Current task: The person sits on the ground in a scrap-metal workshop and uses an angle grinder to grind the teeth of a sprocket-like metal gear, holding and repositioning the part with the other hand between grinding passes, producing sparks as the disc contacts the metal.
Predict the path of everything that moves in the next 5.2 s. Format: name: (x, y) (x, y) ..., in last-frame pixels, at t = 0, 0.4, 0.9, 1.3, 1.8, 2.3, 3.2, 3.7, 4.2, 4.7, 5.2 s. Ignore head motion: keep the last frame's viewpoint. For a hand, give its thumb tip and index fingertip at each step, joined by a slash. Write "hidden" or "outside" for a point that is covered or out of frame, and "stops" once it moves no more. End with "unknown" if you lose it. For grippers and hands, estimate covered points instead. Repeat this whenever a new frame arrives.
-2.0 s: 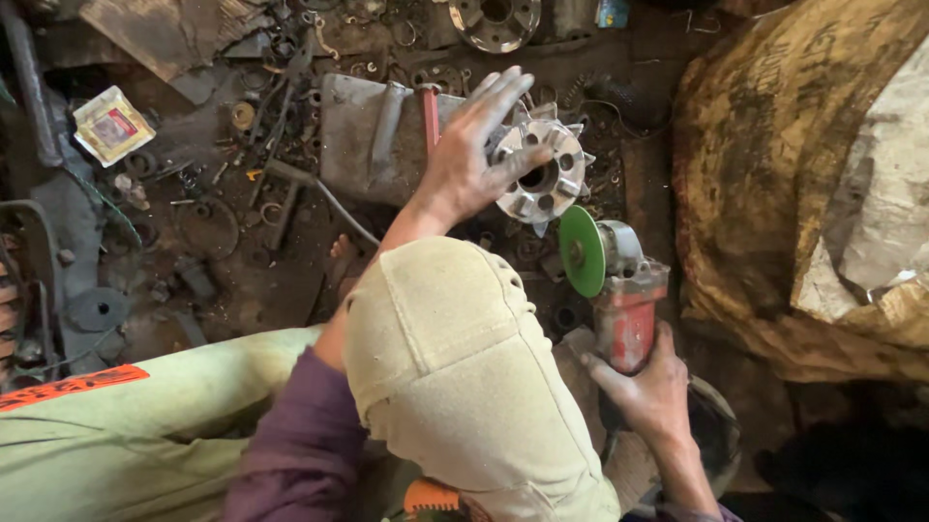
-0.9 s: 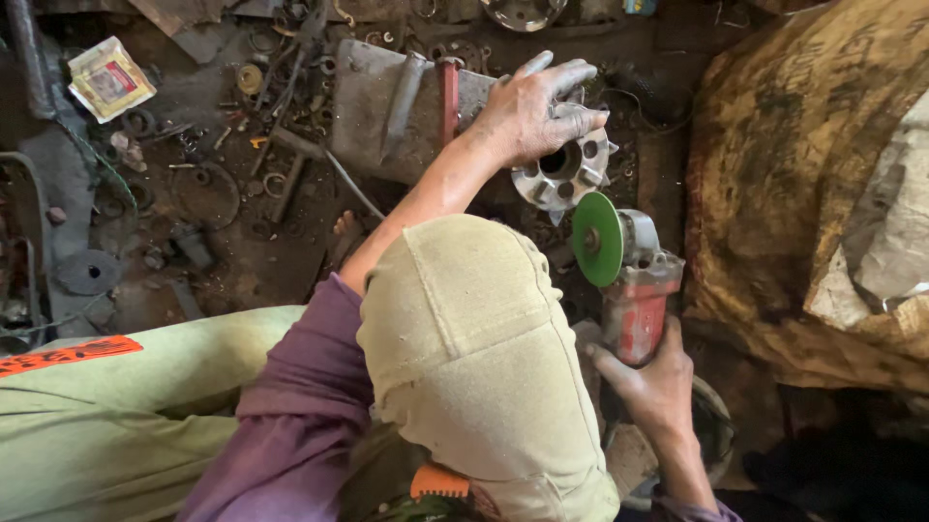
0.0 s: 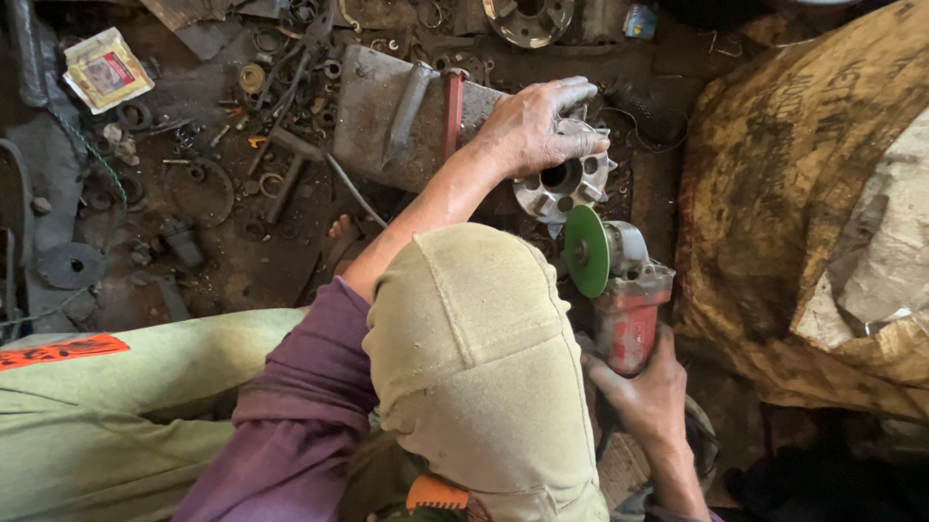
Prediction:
silver toothed metal gear: (559, 171) (586, 178) (578, 186) (578, 193) (598, 192) (584, 196) (595, 201) (593, 202) (608, 187) stops
red angle grinder with green disc: (626, 291) (654, 297) (639, 301) (637, 307) (661, 320) (649, 311) (656, 324) (653, 316) (669, 307) (662, 305) (671, 304)
left hand: (600, 152)/(588, 90) (630, 166)/(627, 156) (616, 168)/(614, 155) (620, 160)/(612, 139) (624, 185)/(637, 155) (632, 170)/(624, 131) (639, 179)/(630, 128) (634, 178)/(625, 129) (662, 158)/(647, 105) stops
right hand: (586, 359)/(639, 327) (611, 366)/(664, 334) (597, 365)/(646, 336) (602, 369)/(649, 341) (614, 389)/(664, 358) (610, 379)/(662, 353) (616, 396)/(667, 364) (612, 387)/(662, 355) (631, 380)/(685, 341) (624, 373)/(677, 339) (633, 376)/(682, 344)

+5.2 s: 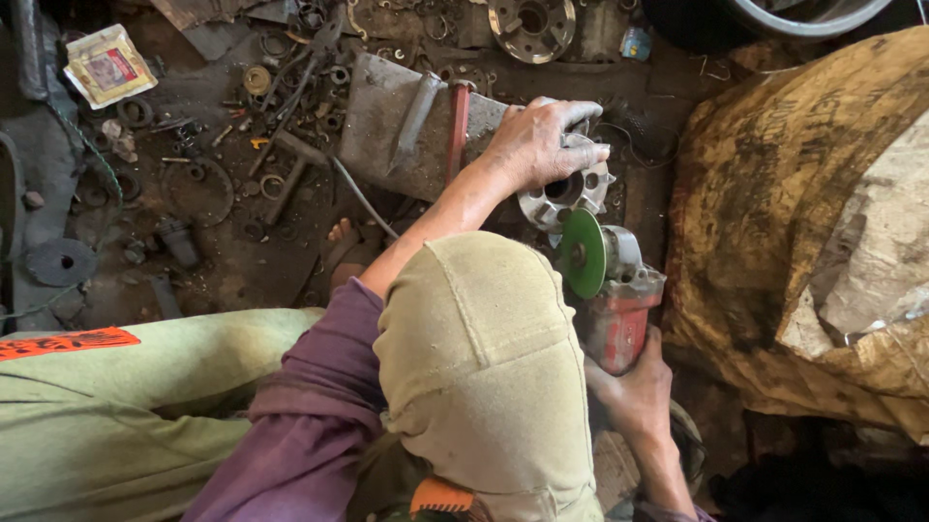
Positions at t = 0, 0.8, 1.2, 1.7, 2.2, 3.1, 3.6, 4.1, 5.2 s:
red angle grinder with green disc: (617, 291) (624, 294) (629, 299) (623, 298) (645, 303) (651, 319) (666, 318) (635, 312) (611, 306)
left hand: (603, 158)/(593, 107) (613, 155)/(606, 101) (618, 155)/(609, 104) (612, 157)/(605, 108) (609, 159)/(602, 113) (593, 189)/(605, 145) (590, 160)/(593, 136) (558, 174)/(575, 131) (561, 159)/(567, 122)
right hand: (578, 357)/(628, 330) (586, 359)/(636, 327) (592, 366)/(644, 334) (586, 363)/(640, 329) (592, 366)/(649, 335) (603, 382)/(650, 361) (609, 383)/(652, 363) (590, 372)/(637, 345) (571, 370)/(618, 347)

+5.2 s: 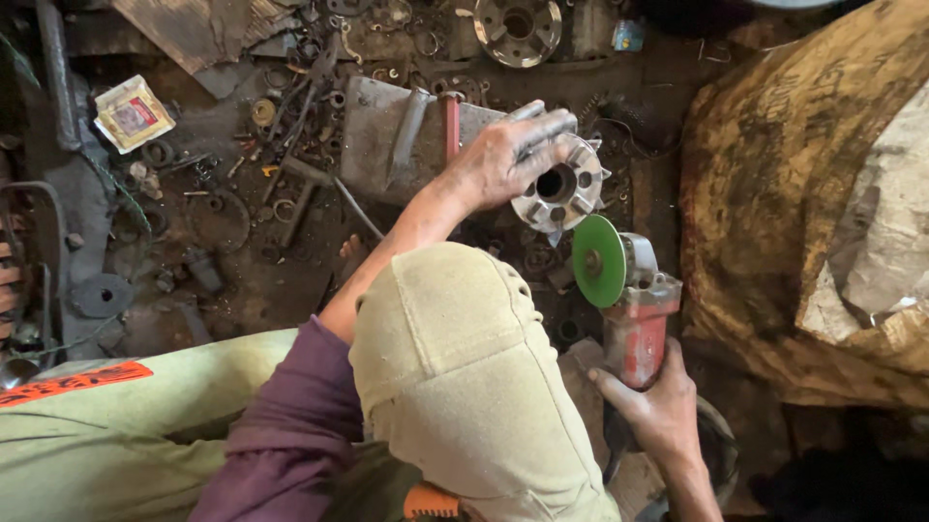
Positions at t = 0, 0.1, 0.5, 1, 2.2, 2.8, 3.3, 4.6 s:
red angle grinder with green disc: (634, 302) (639, 295) (634, 296) (622, 301) (607, 287) (609, 279) stops
left hand: (567, 149)/(570, 112) (568, 124)/(564, 84) (562, 146)/(547, 106) (557, 149)/(543, 106) (583, 142)/(561, 102) (581, 138)/(559, 115) (585, 135)/(564, 107) (584, 133)/(559, 132)
right hand: (599, 374)/(646, 345) (601, 369)/(649, 339) (594, 369)/(642, 338) (582, 377)/(631, 346) (568, 356)/(624, 327) (573, 349)/(630, 320) (571, 346)/(629, 315) (571, 343)/(629, 311)

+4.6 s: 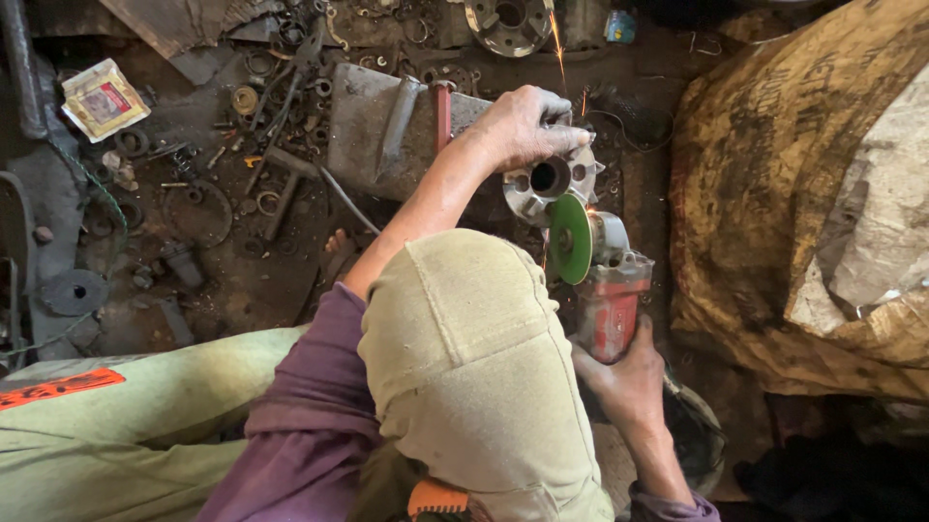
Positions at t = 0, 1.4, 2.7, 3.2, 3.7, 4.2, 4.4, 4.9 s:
left hand: (584, 141)/(558, 138) (583, 143)/(559, 141) (582, 142)/(564, 119) (584, 133)/(562, 100) (576, 141)/(558, 120) (571, 144)/(546, 139) (579, 139)/(563, 128) (569, 143)/(551, 138)

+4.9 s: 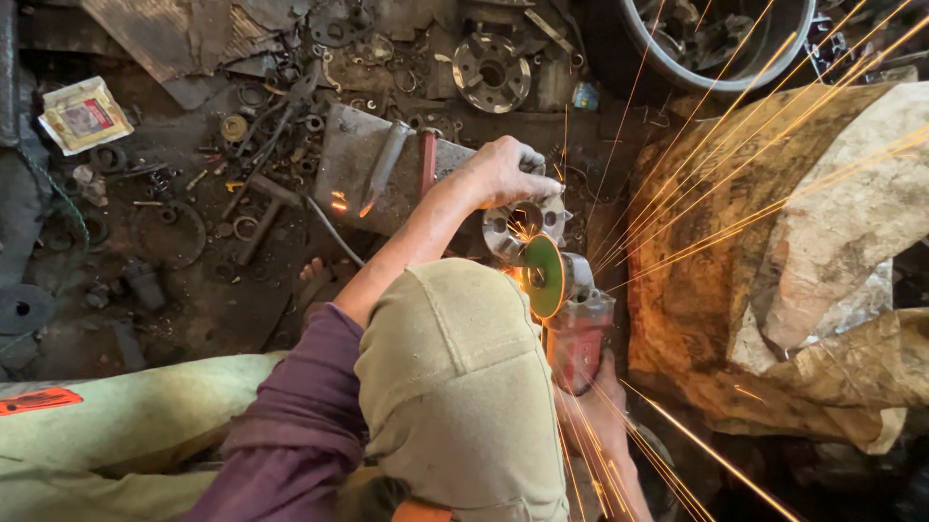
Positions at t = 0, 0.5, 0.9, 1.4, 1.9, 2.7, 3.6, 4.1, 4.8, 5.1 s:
red angle grinder with green disc: (573, 313) (634, 339) (619, 336) (618, 338) (609, 343) (603, 344) (591, 337) (577, 329) stops
left hand: (549, 192)/(530, 186) (566, 178)/(541, 145) (528, 251)/(513, 161) (514, 257)/(549, 149) (518, 250)/(524, 142) (524, 232)/(555, 129) (577, 150)/(566, 137) (565, 199)/(548, 172) (575, 194)/(546, 181) (577, 194)/(547, 180)
right hand: (538, 378)/(601, 347) (588, 406)/(630, 387) (582, 396)/(620, 381) (580, 401)/(618, 383) (573, 406)/(608, 389) (566, 406)/(605, 387) (555, 399)/(598, 380) (542, 388)/(587, 371) (542, 388)/(591, 356) (543, 386)/(593, 356)

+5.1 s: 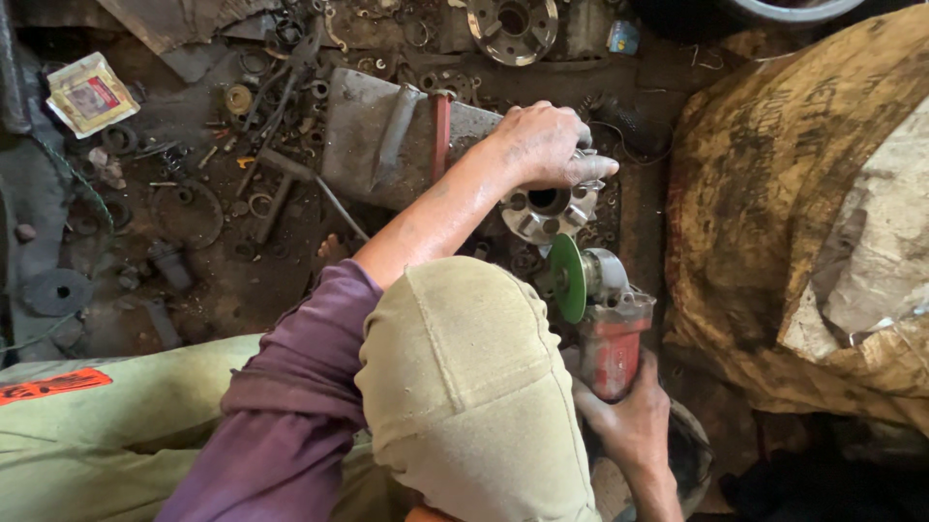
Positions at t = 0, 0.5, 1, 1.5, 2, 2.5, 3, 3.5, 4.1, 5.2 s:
left hand: (612, 172)/(578, 154) (607, 176)/(578, 159) (605, 174)/(577, 158) (604, 174)/(592, 145) (603, 176)/(587, 149) (601, 175)/(590, 138) (599, 175)/(590, 138) (598, 176)/(588, 143) (598, 174)/(586, 151) (597, 173)/(580, 162)
right hand: (572, 382)/(628, 348) (574, 379)/(630, 346) (578, 378)/(636, 341) (584, 370)/(642, 331) stops

